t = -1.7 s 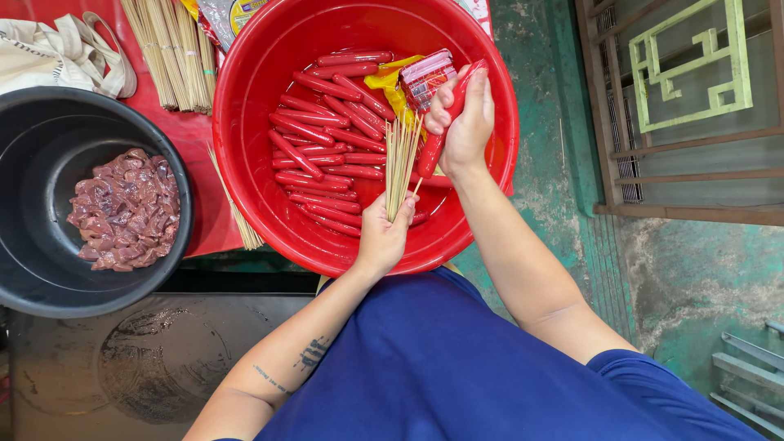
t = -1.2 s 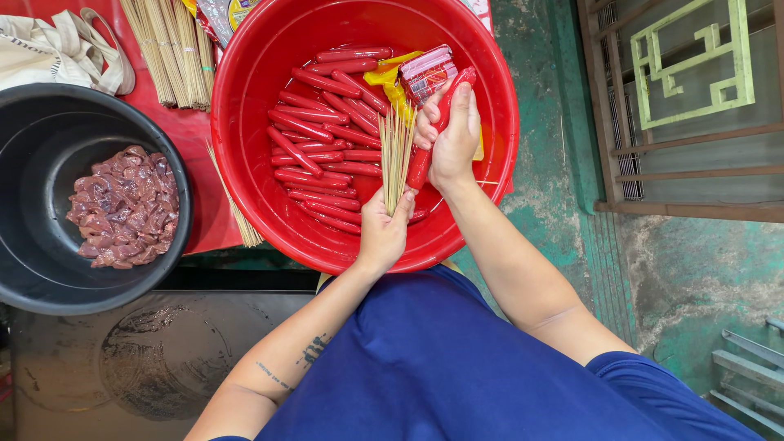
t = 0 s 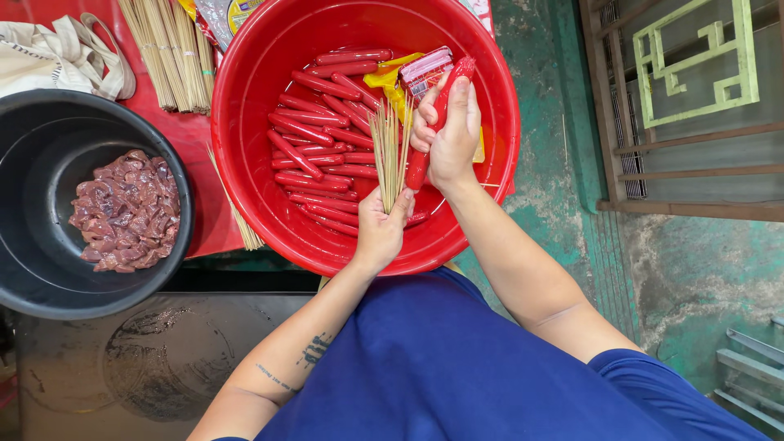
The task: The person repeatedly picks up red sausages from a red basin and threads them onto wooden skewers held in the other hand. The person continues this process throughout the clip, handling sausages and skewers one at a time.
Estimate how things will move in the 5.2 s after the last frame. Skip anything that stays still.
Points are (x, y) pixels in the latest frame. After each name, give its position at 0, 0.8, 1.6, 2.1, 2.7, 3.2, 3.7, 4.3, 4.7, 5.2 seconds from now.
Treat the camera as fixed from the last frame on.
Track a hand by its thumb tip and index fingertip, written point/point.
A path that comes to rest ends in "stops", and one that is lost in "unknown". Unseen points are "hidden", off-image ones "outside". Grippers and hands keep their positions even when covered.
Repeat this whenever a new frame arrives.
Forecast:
bundle of wooden skewers: (390, 159) (376, 159) (355, 161) (346, 170) (340, 159) (374, 167) (369, 163) (376, 160) (372, 153) (371, 155)
red sausage: (436, 123) (435, 125) (426, 175) stops
red sausage: hidden (397, 228) (397, 228) (397, 228) (391, 219) (440, 89) (446, 69) (451, 67) (437, 75) (425, 83)
left hand: (408, 191)/(413, 196) (402, 190)/(405, 189) (359, 191)/(360, 189) (360, 197)/(359, 194) (356, 190)/(355, 178) (385, 198)/(385, 196) (385, 194)/(386, 192) (388, 192)/(390, 188) (391, 184)/(399, 184) (390, 181)/(390, 175)
right hand: (465, 79)/(439, 85) (457, 75)/(461, 67) (430, 175)/(420, 159) (417, 194)/(412, 190) (415, 225)/(411, 211) (437, 97)/(427, 95) (437, 82)/(430, 76) (440, 82)/(435, 76) (427, 96)/(422, 85) (414, 111)/(411, 93)

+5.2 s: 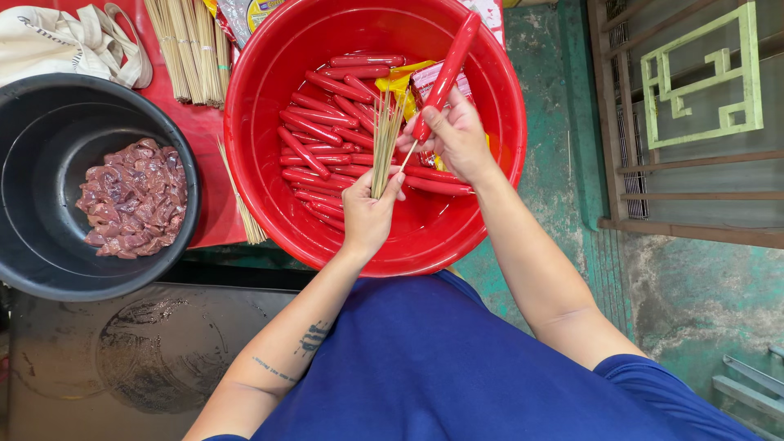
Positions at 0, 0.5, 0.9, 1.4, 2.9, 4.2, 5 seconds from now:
bundle of wooden skewers: (383, 149) (396, 153) (391, 166) (390, 166) (390, 158) (327, 153) (336, 154)
red sausage: (447, 77) (467, 88) (467, 103) (450, 124) (428, 126) (436, 167) (436, 167)
left hand: (401, 176)/(401, 170) (403, 190)/(407, 185) (403, 196)/(406, 196) (410, 194)/(413, 196) (398, 185)/(405, 183) (350, 179)/(348, 171) (356, 179)/(357, 174)
right hand: (429, 108)/(427, 91) (500, 47)/(473, 47) (507, 51)/(484, 58) (482, 79)/(461, 86) (442, 103)/(434, 92) (382, 171)/(381, 163) (403, 193)/(409, 196)

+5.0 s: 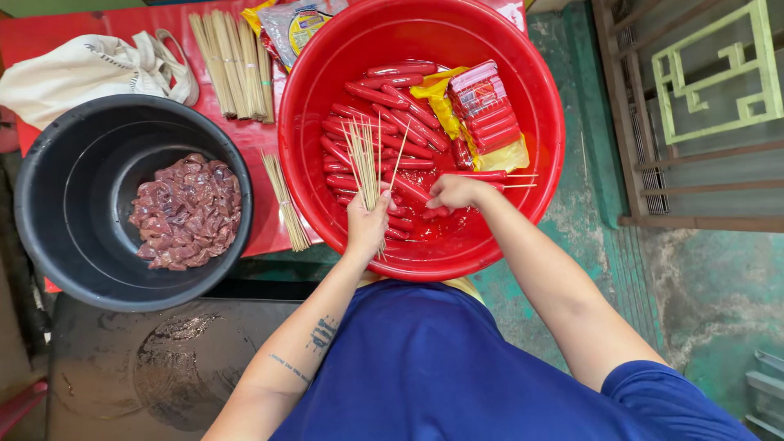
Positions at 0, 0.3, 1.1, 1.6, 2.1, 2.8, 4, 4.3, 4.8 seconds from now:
bundle of wooden skewers: (366, 169) (390, 173) (402, 177) (406, 177) (422, 176) (423, 185) stops
red sausage: (414, 191) (458, 128) (489, 81) (479, 98) (478, 124) (477, 131) (464, 145) (463, 149) (462, 152)
left hand: (387, 193)/(387, 188) (405, 201)/(408, 196) (418, 205)/(419, 203) (421, 204)/(422, 202) (431, 204)/(434, 202) (433, 215)/(437, 214) (432, 217)/(438, 217) (436, 215)/(442, 215) (439, 213)/(444, 213)
right hand: (429, 204)/(433, 206) (454, 153)/(446, 149) (473, 108)/(465, 100) (464, 130)/(458, 120) (460, 159)/(456, 147) (517, 85)/(496, 93) (499, 103)/(482, 110) (496, 108)/(481, 114) (493, 113)/(476, 119)

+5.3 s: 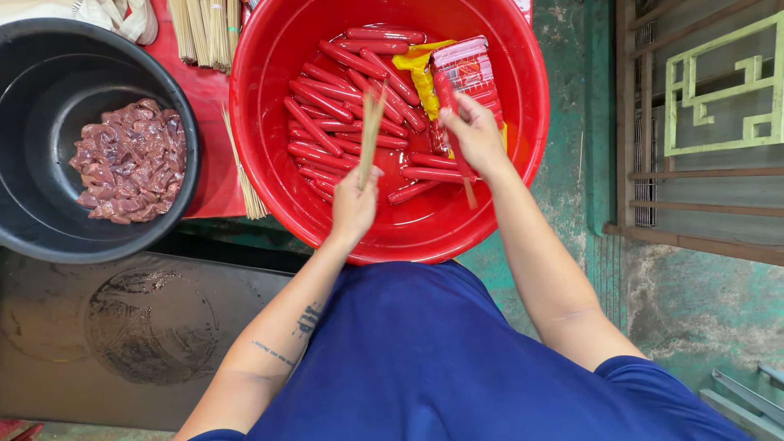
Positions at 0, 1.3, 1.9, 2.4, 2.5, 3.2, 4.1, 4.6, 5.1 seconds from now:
bundle of wooden skewers: (370, 137) (311, 136) (326, 137) (373, 150) (379, 153) (381, 148) (391, 150) (386, 147) (392, 155)
red sausage: (453, 125) (445, 159) (445, 159) hidden hidden hidden hidden hidden hidden
red sausage: hidden hidden (371, 140) (449, 91) (463, 77) (475, 60) (463, 99) (443, 109) (443, 110)
left hand: (375, 167)/(380, 174) (332, 158)/(333, 157) (346, 159)/(347, 155) (386, 180)/(386, 178) (391, 182)/(392, 178) (394, 179)/(396, 179) (396, 181)/(399, 181) (397, 178)/(400, 179) (397, 186)/(400, 186)
right hand: (441, 114)/(438, 95) (390, 142)/(391, 129) (392, 154)/(395, 144) (442, 107)/(437, 105) (454, 90)/(448, 85) (458, 79)/(456, 65) (497, 62)/(475, 61) (474, 67)/(459, 70) (480, 64)/(460, 70)

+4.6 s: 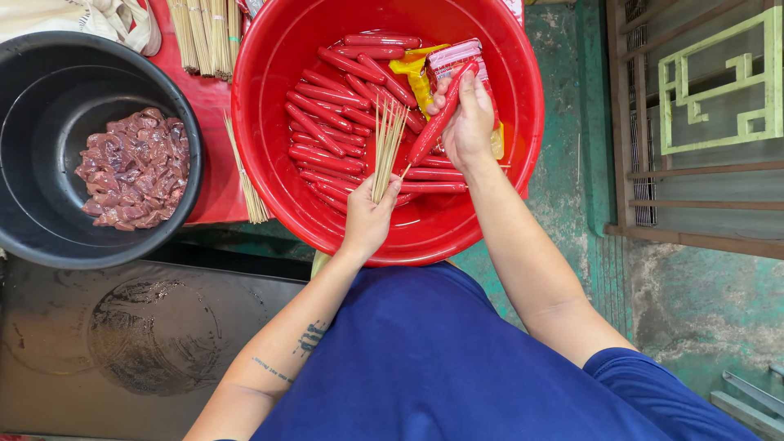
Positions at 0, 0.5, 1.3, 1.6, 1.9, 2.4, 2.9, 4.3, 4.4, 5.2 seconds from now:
bundle of wooden skewers: (387, 153) (393, 160) (379, 164) (383, 161) (384, 158) (383, 155) (347, 139) (297, 131) (301, 131) (380, 135)
red sausage: (442, 114) (442, 115) (434, 121) (434, 123) (434, 122) (431, 126) (438, 131) (436, 152) (436, 152) hidden
red sausage: hidden hidden hidden hidden hidden hidden hidden (376, 97) (376, 98) (442, 66)
left hand: (399, 183)/(401, 184) (399, 191)/(402, 191) (393, 194)/(396, 196) (398, 190)/(401, 192) (400, 188)/(404, 189) (400, 186)/(403, 187) (355, 172)/(354, 178) (317, 153)/(318, 151) (320, 157)/(321, 153) (381, 166)/(381, 165)
right hand: (472, 72)/(457, 75) (478, 69)/(458, 75) (460, 83)/(445, 87) (459, 84)/(444, 90) (458, 86)/(443, 90) (455, 88)/(438, 93) (433, 137)/(425, 115) (381, 134)/(380, 113) (381, 133)/(379, 113) (435, 83)/(428, 74)

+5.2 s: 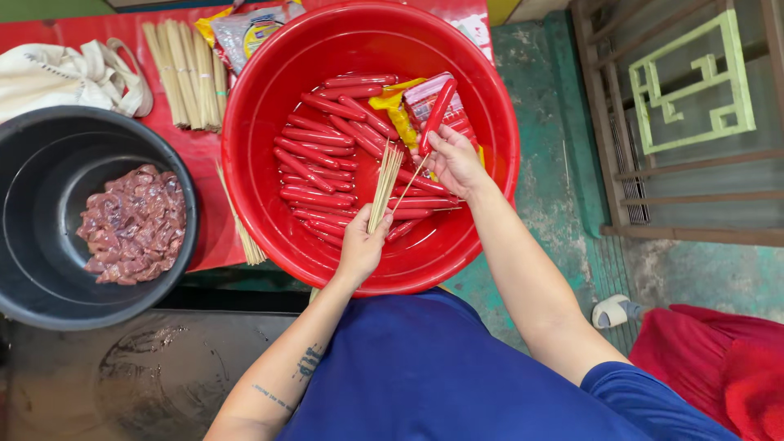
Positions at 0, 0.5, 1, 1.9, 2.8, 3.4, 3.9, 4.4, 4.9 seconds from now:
bundle of wooden skewers: (385, 187) (377, 183) (379, 176) (404, 180) (403, 190) (408, 193) (410, 191) (409, 195) (409, 186)
red sausage: (436, 116) (457, 113) (469, 113) (495, 126) (465, 140) (461, 144) (453, 161) (462, 148) (453, 154)
left hand: (389, 217)/(388, 216) (387, 212)/(387, 214) (386, 209)/(390, 211) (410, 214)/(413, 218) (407, 218)/(410, 219) (415, 220)/(418, 221) (422, 218)/(426, 219) (411, 225)/(417, 226) (414, 217)/(419, 219)
right hand: (431, 133)/(424, 125) (444, 128)/(440, 117) (449, 133)/(450, 115) (465, 148)/(473, 129) (477, 128)/(456, 123) (488, 104)/(472, 111) (476, 123)/(463, 128) (492, 107)/(477, 115) (478, 116)/(463, 121)

